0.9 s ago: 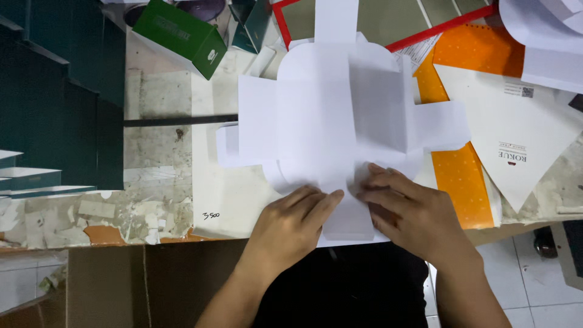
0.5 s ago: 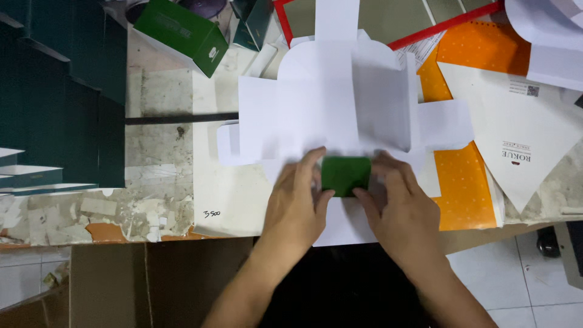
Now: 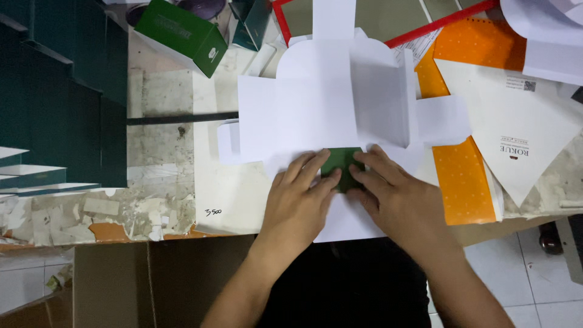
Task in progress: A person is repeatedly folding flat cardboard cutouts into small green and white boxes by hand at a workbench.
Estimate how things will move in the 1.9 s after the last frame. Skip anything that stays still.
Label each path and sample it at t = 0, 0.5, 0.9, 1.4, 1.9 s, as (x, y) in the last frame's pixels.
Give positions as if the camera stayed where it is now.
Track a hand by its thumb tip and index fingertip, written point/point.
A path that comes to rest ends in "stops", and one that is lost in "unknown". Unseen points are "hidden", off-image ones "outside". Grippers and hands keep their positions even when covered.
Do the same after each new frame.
green and white cardboard box cutout: (330, 115) (329, 113) (338, 103) (332, 102) (333, 100)
left hand: (332, 194)/(339, 178) (321, 172)/(335, 158) (311, 148)/(333, 121) (318, 142)/(328, 111) (325, 147)/(336, 116)
right hand: (355, 191)/(354, 176) (349, 193)/(359, 145) (358, 154)/(368, 114) (333, 147)/(332, 117) (357, 144)/(353, 115)

